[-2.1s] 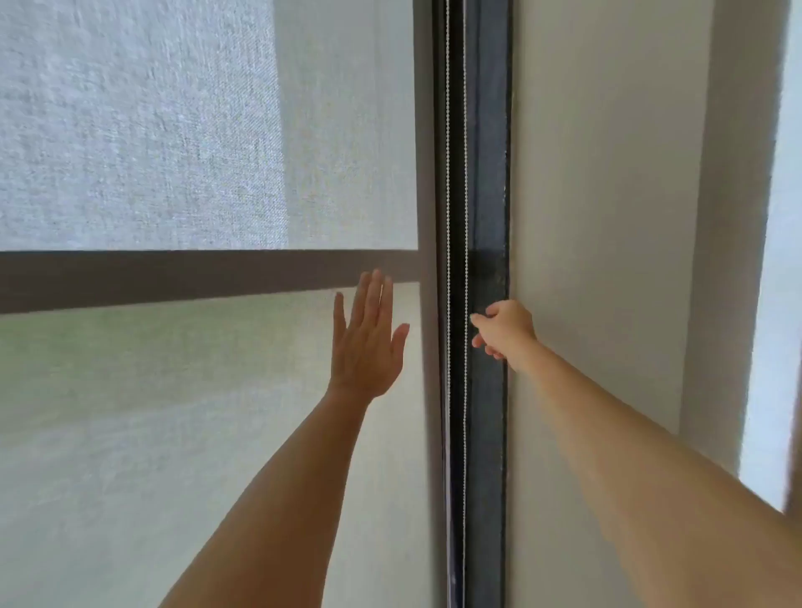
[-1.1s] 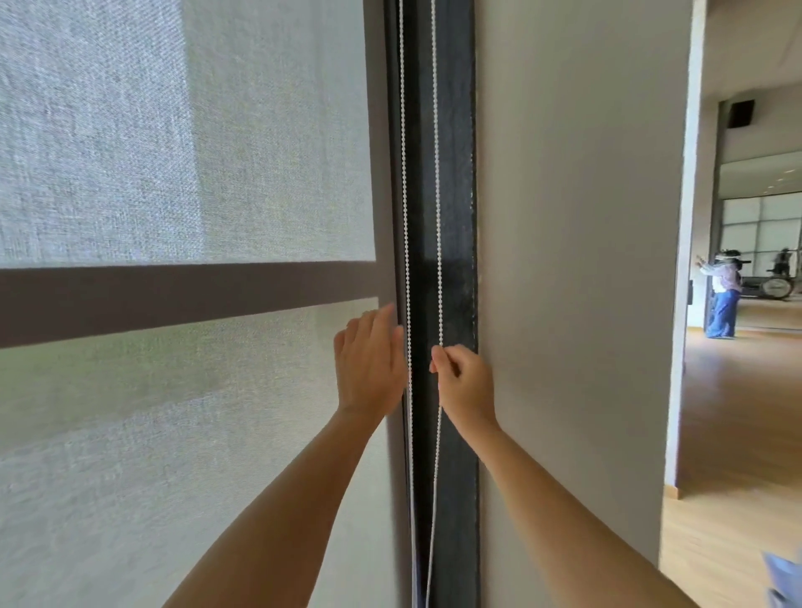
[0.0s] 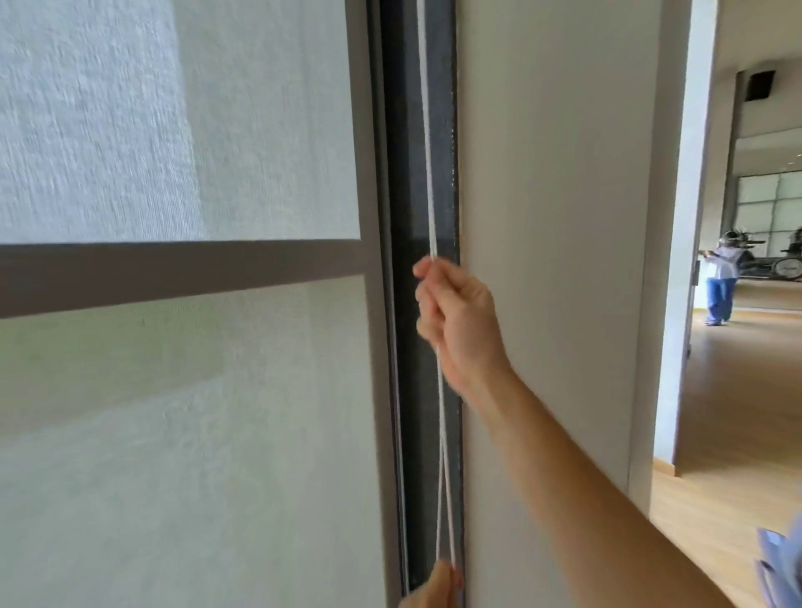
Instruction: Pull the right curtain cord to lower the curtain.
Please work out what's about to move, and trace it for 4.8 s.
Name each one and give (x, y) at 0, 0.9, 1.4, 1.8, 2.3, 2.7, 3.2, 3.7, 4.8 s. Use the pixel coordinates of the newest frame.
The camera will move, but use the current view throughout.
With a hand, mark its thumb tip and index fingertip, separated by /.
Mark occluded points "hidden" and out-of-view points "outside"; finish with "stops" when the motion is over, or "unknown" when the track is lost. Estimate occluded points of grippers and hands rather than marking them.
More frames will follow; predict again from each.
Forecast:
white beaded cord loop: (435, 288) (418, 350) (459, 305) (446, 335) (441, 308) (444, 307) (454, 338) (394, 321) (475, 298)
grey roller blind: (188, 301) (195, 323) (182, 329) (168, 311) (160, 287) (146, 291) (165, 273) (132, 222) (90, 141)
left hand: (462, 571)/(453, 589) (416, 370)/(442, 377) (458, 512)/(462, 529) (443, 228)/(460, 236) (431, 326)/(458, 353) (439, 435)/(461, 459) (422, 259)/(440, 256) (398, 354)/(423, 358) (473, 479)/(509, 487)
right hand: (433, 266)/(412, 270) (442, 450)/(434, 439) (455, 264)/(442, 271) (442, 442)/(429, 457) (474, 256)/(453, 241) (441, 256)/(428, 260) (455, 400)/(441, 410) (431, 349)/(406, 341) (488, 301)/(488, 306)

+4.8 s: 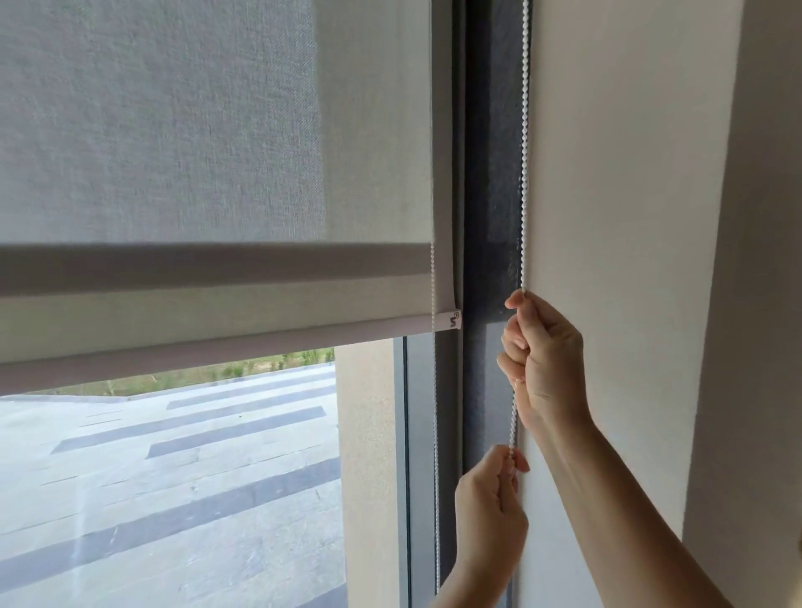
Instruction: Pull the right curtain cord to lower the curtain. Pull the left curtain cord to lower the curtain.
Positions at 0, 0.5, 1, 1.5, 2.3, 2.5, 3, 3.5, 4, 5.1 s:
white beaded cord loop: (521, 301) (514, 318) hidden hidden hidden (485, 318) (485, 318) hidden hidden hidden
grey roller blind: (226, 182) (209, 148) hidden hidden outside stops
left hand: (496, 466)/(527, 480) (499, 533)/(520, 552) unknown
right hand: (516, 302)/(504, 305) (505, 384)/(494, 393) unknown

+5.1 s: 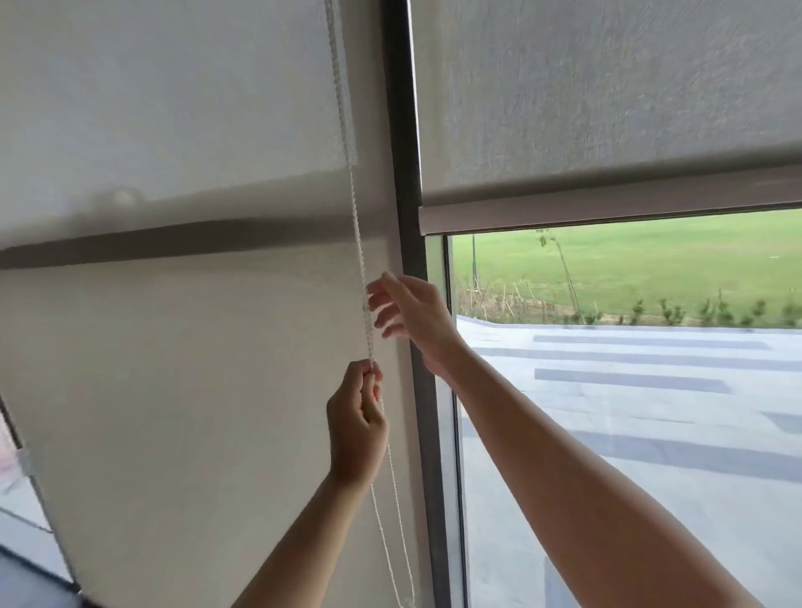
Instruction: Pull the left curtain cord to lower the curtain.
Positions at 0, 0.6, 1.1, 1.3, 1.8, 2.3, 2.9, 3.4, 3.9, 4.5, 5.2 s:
white beaded cord loop with weight: (368, 326) (416, 333) hidden hidden hidden hidden (368, 381) (313, 374) (366, 343) (426, 340) (375, 317)
second grey roller blind: (200, 295) (131, 311) hidden hidden hidden hidden outside (40, 342) (67, 322) (81, 304) (40, 279)
left hand: (363, 378)/(380, 377) (405, 554)/(422, 556) unknown
right hand: (384, 279)/(369, 295) (408, 196)/(380, 207) unknown

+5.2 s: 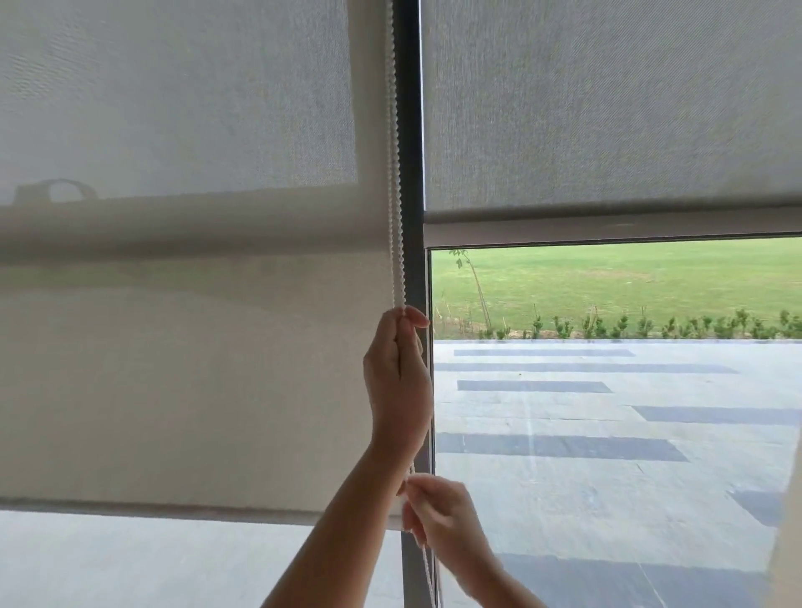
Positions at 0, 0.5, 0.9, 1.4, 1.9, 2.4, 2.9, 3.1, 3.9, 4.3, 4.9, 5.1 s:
white beaded cord loop with weight: (403, 313) (424, 313) (455, 333) (453, 337) (463, 337) (452, 318) (454, 309) (464, 303) (481, 325) (466, 332) stops
second grey roller blind: (198, 259) (187, 262) (194, 252) (206, 237) (210, 214) (195, 199) (182, 196) (184, 195) (191, 161) (191, 152) (199, 149) (202, 148)
left hand: (395, 317)/(420, 322) (419, 329)/(444, 343) (443, 424)/(462, 439) (457, 544)/(465, 564) (437, 418)/(462, 419) (450, 260)/(481, 268) (446, 261)/(478, 276) (455, 277)/(485, 297) (472, 457)/(495, 484) (465, 505)/(487, 534) (463, 527)/(482, 555) (467, 530)/(485, 561)
right hand: (407, 492)/(391, 507) (417, 98)/(392, 85) (449, 227)/(437, 227) (449, 392)/(439, 401) (464, 501)/(450, 502) (449, 469)/(428, 472) (456, 36)/(421, 42) (458, 56)/(454, 60) (475, 298)/(465, 305) (462, 365)/(450, 373) (460, 395)/(449, 407) (462, 400)/(452, 413)

